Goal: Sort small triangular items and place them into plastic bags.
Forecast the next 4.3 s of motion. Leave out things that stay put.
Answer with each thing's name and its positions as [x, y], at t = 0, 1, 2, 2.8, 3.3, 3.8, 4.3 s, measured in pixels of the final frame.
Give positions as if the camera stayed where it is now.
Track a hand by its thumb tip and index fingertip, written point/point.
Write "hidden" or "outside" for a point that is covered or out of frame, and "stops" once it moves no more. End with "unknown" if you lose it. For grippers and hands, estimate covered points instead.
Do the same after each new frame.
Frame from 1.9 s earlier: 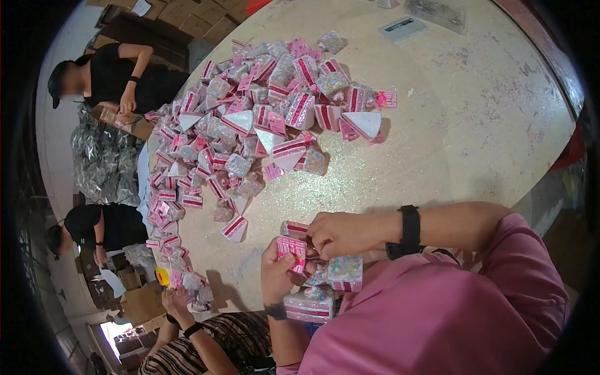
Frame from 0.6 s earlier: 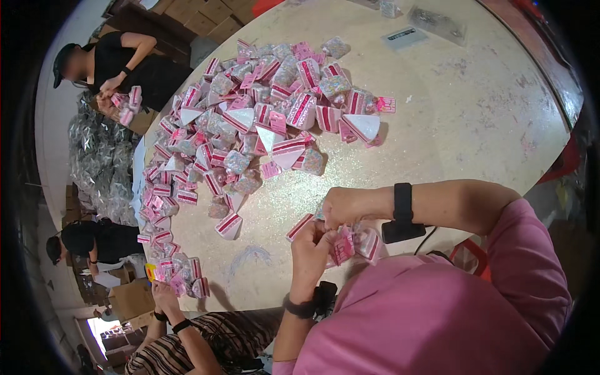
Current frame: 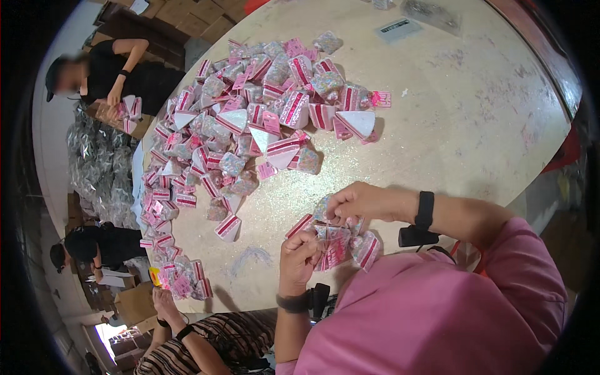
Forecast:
bunch of bagged cake-slice ornaments: [336, 239] [337, 236] [336, 237] [315, 255] [320, 252] [325, 259] [322, 246]
left hand: [315, 242]/[315, 245] [315, 242]/[313, 246] [318, 244]/[317, 247] [312, 239]/[337, 241] [323, 253]/[321, 248] [332, 245]/[331, 244] [304, 245]/[306, 247]
right hand: [337, 214]/[329, 217] [339, 228]/[338, 228] [348, 241]/[344, 240] [321, 256]/[320, 254] [348, 278]/[345, 277] [328, 243]/[323, 245] [309, 254]/[302, 245]

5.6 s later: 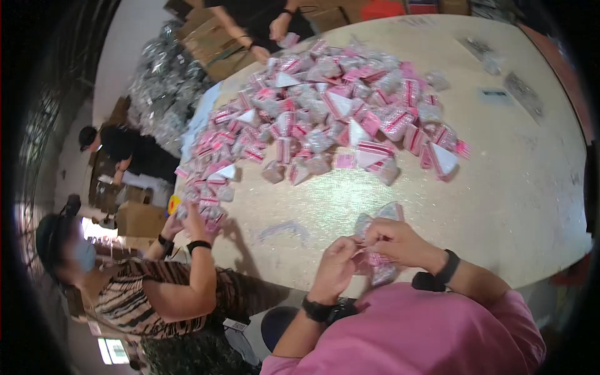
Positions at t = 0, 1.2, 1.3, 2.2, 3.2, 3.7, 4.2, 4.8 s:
bunch of bagged cake-slice ornaments: [380, 246] [216, 154] [187, 161] hidden hidden hidden hidden hidden
bagged cake-slice ornament: hidden [375, 215] [375, 215] [421, 196] [461, 50] stops
bagged cake-slice ornament with pink tag: [442, 160] [442, 160] [442, 160] [442, 160] [433, 159] [431, 180] [388, 243] [348, 263]
left hand: [351, 242]/[354, 247] [163, 127]/[166, 131] [147, 134]/[150, 135] [345, 235]/[349, 236] [358, 268]/[363, 271] [352, 251]/[360, 254] [352, 226]/[377, 223] [334, 231]/[344, 234]
right hand: [373, 249]/[372, 245] [471, 188]/[468, 189] [469, 193]/[466, 193] [434, 189]/[427, 197] [431, 171]/[443, 146] [438, 176]/[430, 172] [390, 248]/[387, 229] [402, 186]/[401, 161]

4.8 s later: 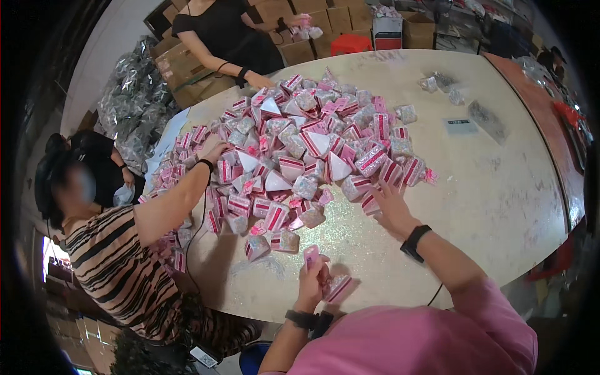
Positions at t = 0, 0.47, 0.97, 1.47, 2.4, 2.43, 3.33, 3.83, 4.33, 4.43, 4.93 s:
bagged cake-slice ornament with pink tag: [336, 287] [345, 292] [366, 281] [362, 285] [353, 294] [354, 293] [356, 297] [355, 298] hidden hidden hidden
bagged cake-slice ornament with pink tag: [373, 202] [375, 210] [360, 258] [365, 282] [358, 272] [359, 271] hidden hidden hidden hidden hidden
bagged cake-slice ornament with pink tag: [355, 187] [355, 187] [355, 187] [355, 187] [351, 202] [353, 204] [366, 272] [365, 282] [364, 295] [374, 289] [377, 294]
left hand: [317, 258]/[326, 261] [319, 263]/[339, 263] [339, 248]/[364, 245] [331, 249]/[356, 246] [326, 256]/[351, 264] [327, 255]/[351, 264] [327, 245]/[362, 246] [351, 251]/[364, 249] [354, 257]/[361, 255] [358, 257]/[365, 255] [358, 258]/[366, 256]
right hand: [376, 212]/[375, 190] [378, 210]/[380, 202] [369, 261]/[363, 243] [376, 292]/[365, 268] [347, 207]/[356, 191] [350, 208]/[357, 194] [378, 260]/[353, 256] [372, 272]/[352, 266] [368, 277]/[358, 263] [363, 271]/[355, 251] [359, 274]/[355, 253]

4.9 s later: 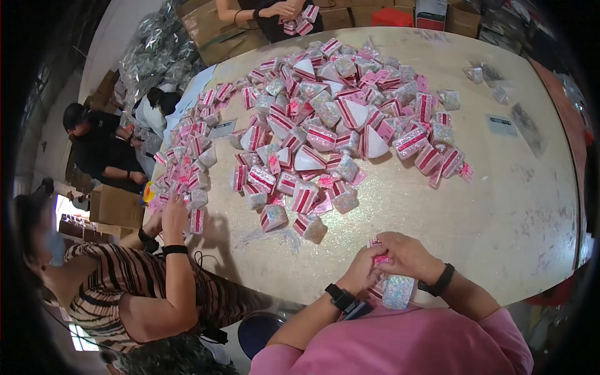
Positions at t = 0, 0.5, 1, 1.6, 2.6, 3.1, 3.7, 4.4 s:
bagged cake-slice ornament with pink tag: [397, 290] [404, 279] [403, 279] [400, 281] [392, 271] [388, 263] [366, 288] hidden
bagged cake-slice ornament with pink tag: [427, 159] [428, 158] [414, 204] [416, 216] stops
bagged cake-slice ornament with pink tag: hidden hidden [441, 170] [441, 170] [455, 196] [518, 282] [452, 267] [393, 320]
left hand: [383, 246]/[392, 245] [388, 250]/[396, 251] [383, 249]/[391, 258] [375, 250]/[382, 254] [361, 234]/[374, 245] [356, 227]/[369, 238] [322, 235]/[354, 245] [363, 274]/[377, 267]
right hand: [383, 264]/[382, 242] [426, 162]/[431, 143] [418, 211]/[418, 191] [440, 234]/[444, 218] [464, 221]/[463, 212] [549, 235]/[548, 239] [491, 258]/[491, 253] [379, 289]/[374, 280]

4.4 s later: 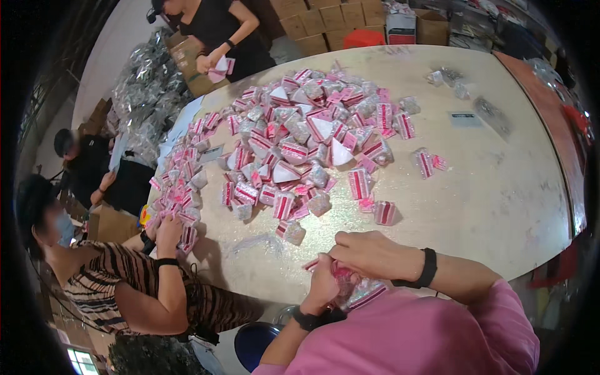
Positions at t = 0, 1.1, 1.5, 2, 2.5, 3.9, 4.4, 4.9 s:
bagged cake-slice ornament with pink tag: [385, 214] [402, 225] [403, 232] [392, 228] [380, 265] [357, 271] [359, 266] [352, 255]
bagged cake-slice ornament with pink tag: [364, 293] [365, 258] [368, 259] [366, 262] hidden hidden hidden hidden
bagged cake-slice ornament with pink tag: [359, 184] [359, 184] [359, 184] [359, 184] [359, 184] [359, 184] [365, 212] [419, 217]
left hand: [332, 256]/[348, 252] [357, 265]/[354, 248] [350, 264]/[349, 253] [332, 254]/[340, 250] [305, 236]/[324, 225] [318, 248]/[321, 248] [318, 256]/[320, 248] [320, 261]/[313, 241]
right hand: [347, 265]/[340, 256] [416, 231]/[413, 220] [414, 226]/[413, 215] [388, 226]/[393, 223] [365, 236]/[359, 237] [392, 197]/[389, 191] [378, 194]/[383, 189] [402, 206]/[398, 203]

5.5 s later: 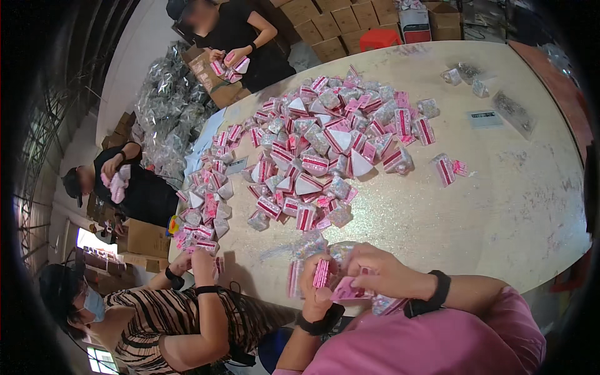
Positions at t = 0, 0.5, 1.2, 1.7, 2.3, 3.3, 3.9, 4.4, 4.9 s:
bagged cake-slice ornament with pink tag: [382, 302] [372, 305] [344, 308] [321, 289] [332, 316] [344, 315] [349, 310] [356, 299] [321, 325]
left hand: [325, 288]/[329, 258] [347, 274]/[335, 261] [329, 245]/[331, 236] [300, 239]/[302, 234] [344, 269]/[347, 259] [360, 277]/[362, 265] [364, 276]/[366, 269] [365, 276]/[367, 273] [364, 283]/[366, 272]
right hand: [353, 285]/[353, 279] [340, 272]/[346, 271] [339, 273]/[312, 237] [353, 297]/[344, 255] [347, 285]/[320, 259] [354, 295]/[327, 267] [355, 292]/[330, 269] [348, 270]/[345, 264] [346, 287]/[342, 283]

